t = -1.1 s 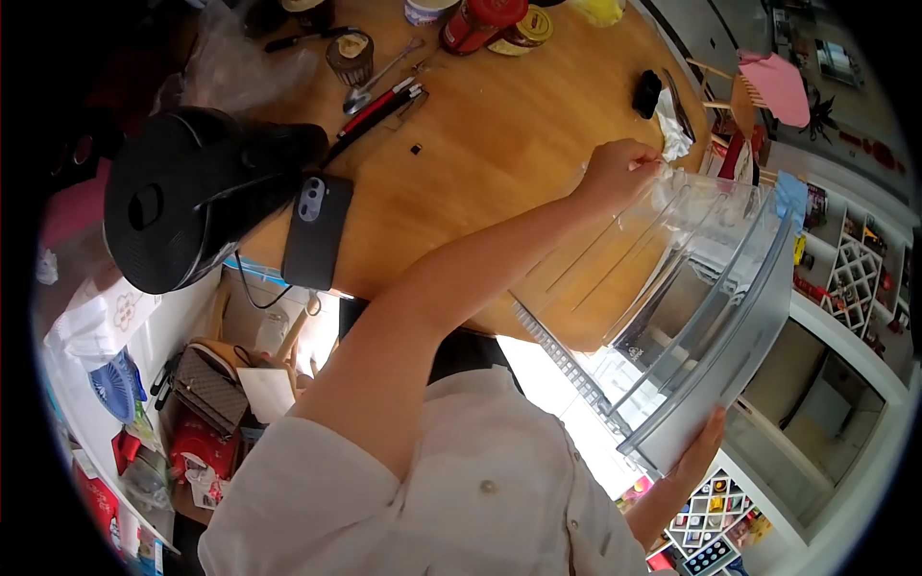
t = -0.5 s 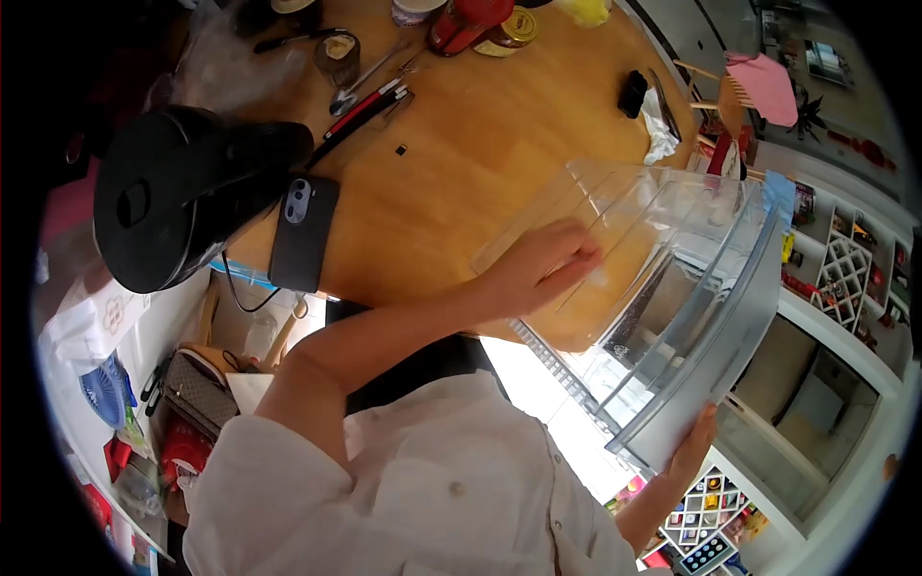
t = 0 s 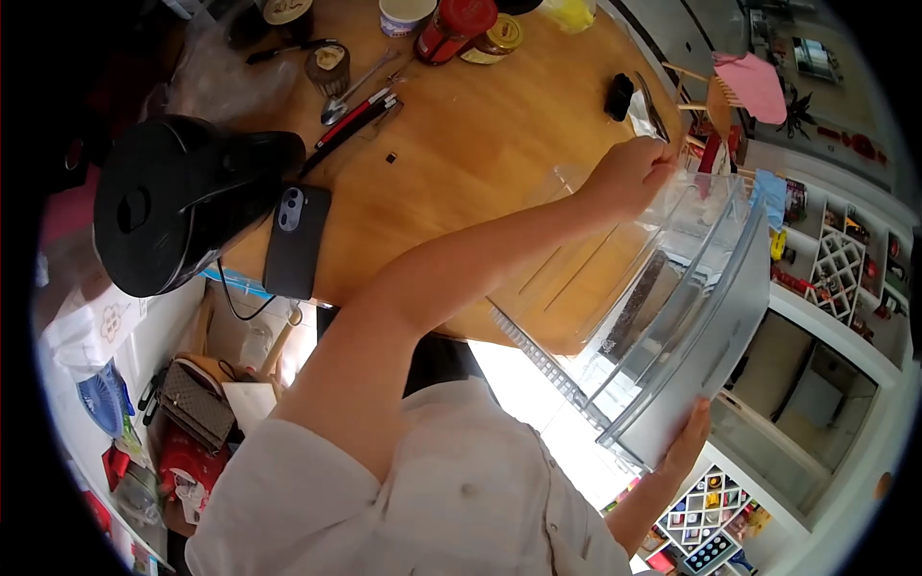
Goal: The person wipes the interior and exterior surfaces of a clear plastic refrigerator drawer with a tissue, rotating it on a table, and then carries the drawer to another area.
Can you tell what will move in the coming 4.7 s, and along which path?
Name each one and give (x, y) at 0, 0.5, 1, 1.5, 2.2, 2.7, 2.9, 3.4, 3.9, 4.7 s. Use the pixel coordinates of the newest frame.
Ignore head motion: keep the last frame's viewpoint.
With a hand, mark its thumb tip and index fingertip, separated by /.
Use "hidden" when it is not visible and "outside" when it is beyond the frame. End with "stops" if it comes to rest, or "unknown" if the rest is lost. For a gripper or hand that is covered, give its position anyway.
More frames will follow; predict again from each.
clear plastic refrigerator drawer: (645, 305) (645, 300) (649, 310) (627, 299) (684, 387) (675, 432) (661, 459) (654, 506) (608, 517) (576, 536)
small crumpled white tissue: (653, 216) (570, 292) (677, 256) (459, 279) (435, 194) (435, 194) (435, 194) (435, 194) hidden hidden
left hand: (670, 169)/(667, 168) (558, 288)/(552, 289) (674, 234)/(667, 234) (448, 285)/(451, 286) (641, 564)/(733, 487) (648, 275)/(645, 259) (642, 368)/(638, 342) (683, 421)/(672, 401) (624, 484)/(606, 485) (590, 509)/(574, 517)
right hand: (706, 400)/(687, 387) (708, 400)/(693, 384) (708, 398)/(691, 390) (708, 397)/(695, 376) (690, 511)/(694, 488) (659, 541)/(656, 529) (634, 545)/(641, 533) (627, 552)/(628, 543) (596, 542)/(598, 537) (590, 538)/(593, 537)

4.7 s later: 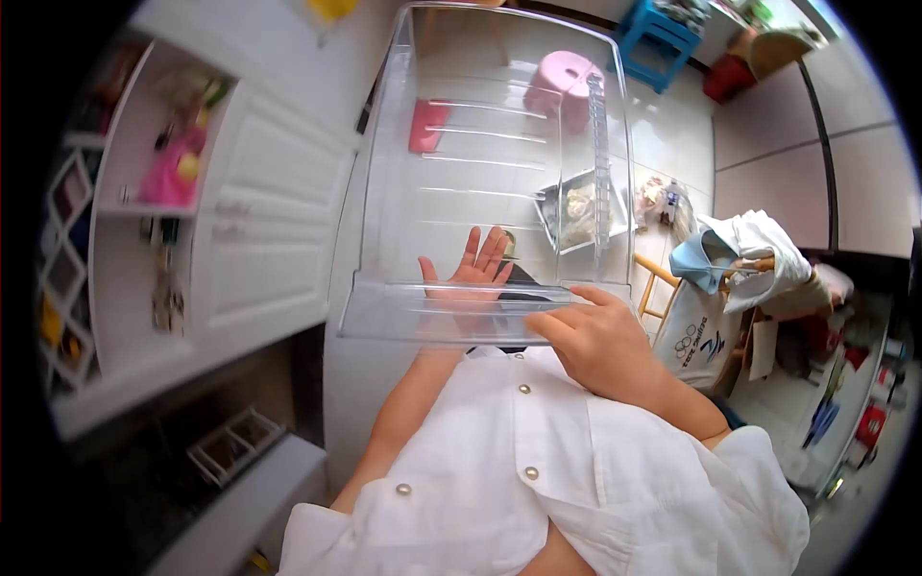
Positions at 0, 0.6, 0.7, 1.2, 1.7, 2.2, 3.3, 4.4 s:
clear plastic refrigerator drawer: (493, 187) (617, 67) (645, 65) (701, 59) (756, 69) (778, 91) (724, 146) (728, 136)
left hand: (418, 256)/(478, 233) (416, 160)/(404, 163) (409, 155)/(399, 159) (510, 41)/(505, 51) (640, 6)/(636, 17) (706, 13)/(705, 17) (612, 81)/(613, 82) (615, 95)/(610, 96)
right hand: (560, 337)/(536, 323) (636, 99)/(641, 100) (649, 95)/(653, 96) (699, 74)/(706, 76) (758, 83)/(765, 85) (779, 90)/(784, 95) (742, 136)/(744, 140) (728, 128)/(729, 130)

